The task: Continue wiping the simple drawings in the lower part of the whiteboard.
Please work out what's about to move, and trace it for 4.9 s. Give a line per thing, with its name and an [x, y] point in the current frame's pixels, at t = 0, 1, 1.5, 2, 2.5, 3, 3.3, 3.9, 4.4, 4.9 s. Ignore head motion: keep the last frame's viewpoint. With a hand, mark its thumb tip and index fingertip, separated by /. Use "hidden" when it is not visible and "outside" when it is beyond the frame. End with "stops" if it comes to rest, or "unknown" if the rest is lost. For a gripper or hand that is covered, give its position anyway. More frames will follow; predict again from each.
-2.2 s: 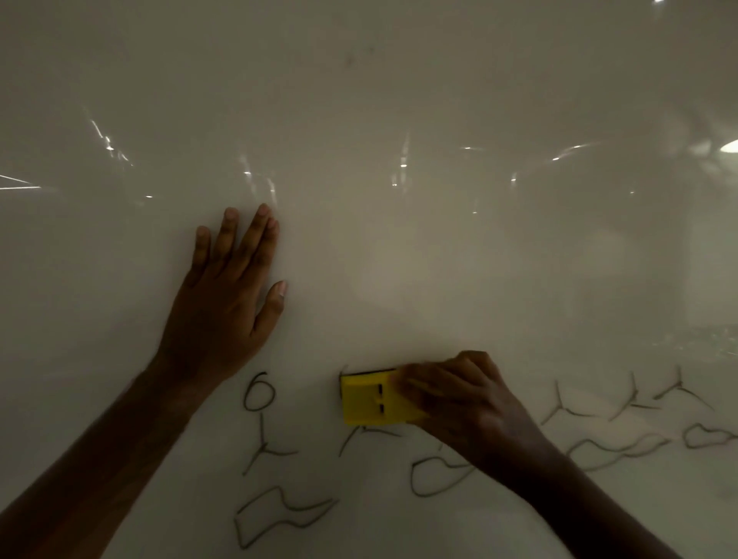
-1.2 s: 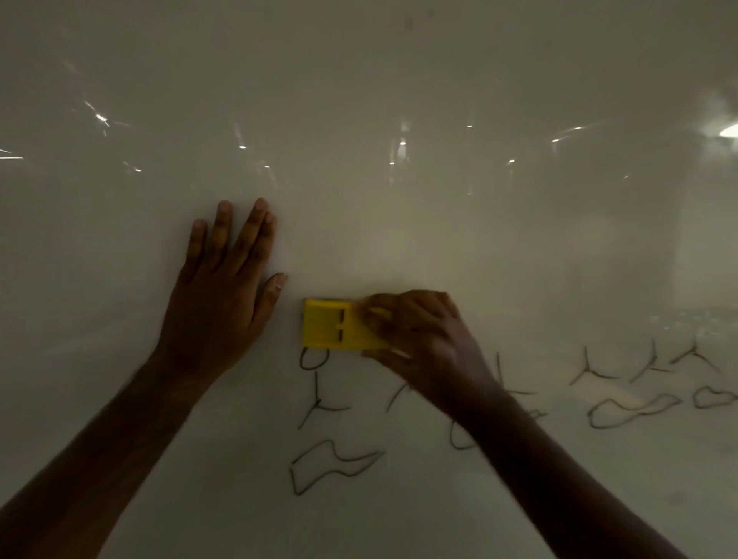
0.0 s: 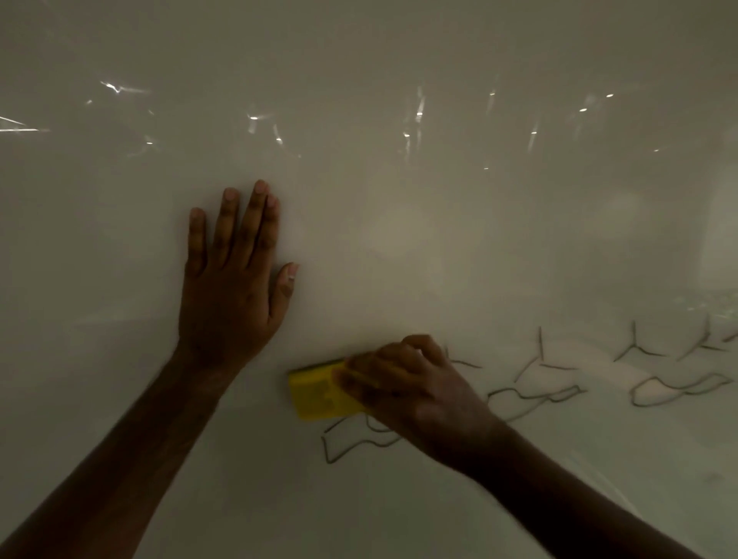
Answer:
yellow whiteboard eraser: [341, 388] [490, 312] [532, 354] [544, 375] [559, 361] [623, 307] [674, 351] [709, 346] [698, 358] [720, 318]
left hand: [284, 258]/[259, 198] [292, 267]/[258, 209] [352, 252]/[329, 187] [399, 242]/[383, 177] [480, 224]/[469, 156] [509, 220]/[500, 154] [518, 222]/[508, 155] [564, 236]/[565, 172] [572, 236]/[574, 172] [580, 241]/[584, 177]
right hand: [371, 392]/[351, 368] [496, 329]/[501, 289] [542, 369]/[540, 330] [566, 381]/[559, 347] [574, 372]/[569, 339] [628, 333]/[639, 293] [684, 367]/[686, 328] [720, 361]/[720, 325] [718, 374]/[716, 338] [725, 340]/outside

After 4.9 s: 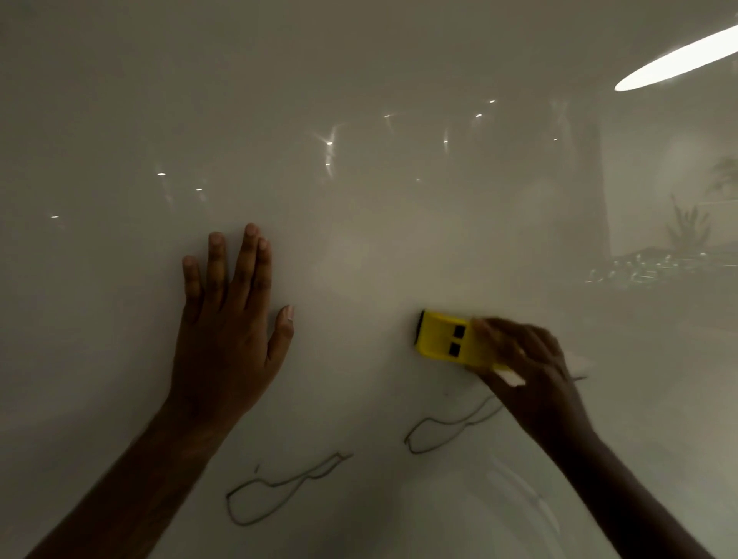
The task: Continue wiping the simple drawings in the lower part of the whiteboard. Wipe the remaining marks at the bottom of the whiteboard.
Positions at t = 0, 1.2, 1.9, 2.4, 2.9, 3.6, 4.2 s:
yellow whiteboard eraser: [467, 342] [527, 363] [483, 397] [443, 377] [499, 392] [413, 377] [342, 403]
left hand: [282, 301]/[252, 238] [314, 307]/[287, 244] [316, 309]/[291, 247] [314, 310]/[292, 248] [301, 330]/[277, 267] [217, 335]/[186, 273] [147, 368]/[104, 306]
right hand: [476, 365]/[480, 322] [529, 388]/[548, 350] [491, 425]/[501, 383] [452, 395]/[454, 354] [502, 408]/[502, 370] [430, 388]/[418, 349] [361, 408]/[344, 374]

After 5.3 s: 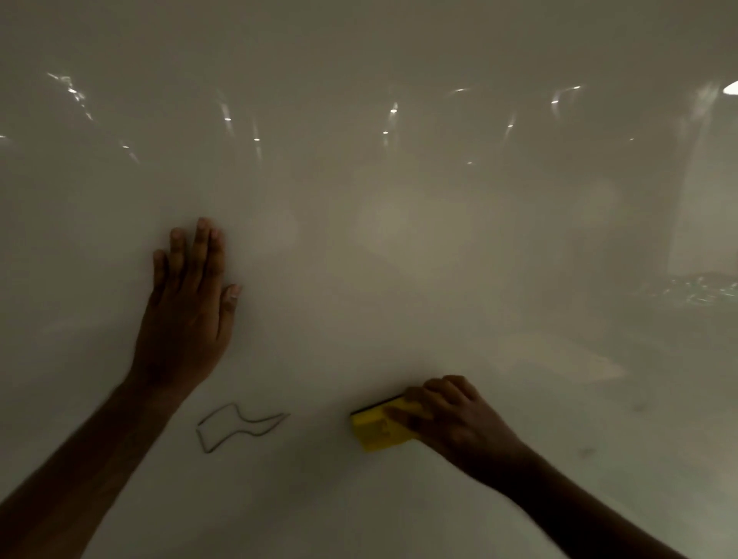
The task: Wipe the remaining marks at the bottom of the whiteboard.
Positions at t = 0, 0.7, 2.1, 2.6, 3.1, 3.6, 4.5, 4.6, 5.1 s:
yellow whiteboard eraser: [395, 420] [352, 414] [256, 412] [226, 470] [242, 183] [496, 193] [516, 328] [530, 348] outside
left hand: [232, 284]/[208, 234] [161, 293]/[137, 241] [136, 325]/[121, 274] [129, 326]/[118, 274] [130, 328]/[117, 276] [134, 331]/[119, 277] [218, 409]/[179, 352] [248, 434]/[210, 376] outside/[360, 508]
right hand: [412, 418]/[391, 396] [369, 417]/[348, 396] [275, 413]/[253, 387] [257, 457]/[227, 446] [251, 215]/[265, 157] [461, 202]/[494, 203] [505, 358]/[537, 310] [519, 383]/[557, 335] outside

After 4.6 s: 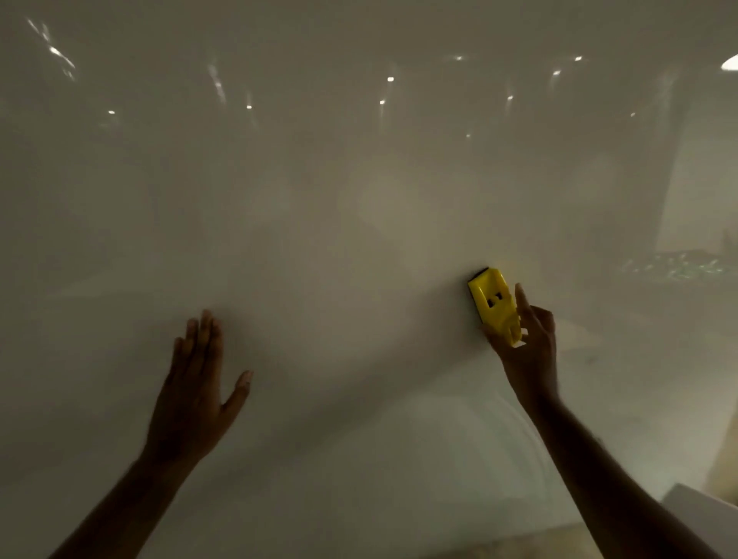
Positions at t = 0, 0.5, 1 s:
yellow whiteboard eraser: [497, 307] [507, 527] outside
left hand: [251, 373]/[217, 325] [370, 494]/[347, 439] [381, 548]/[362, 490]
right hand: [486, 337]/[520, 295] outside/[515, 506] outside

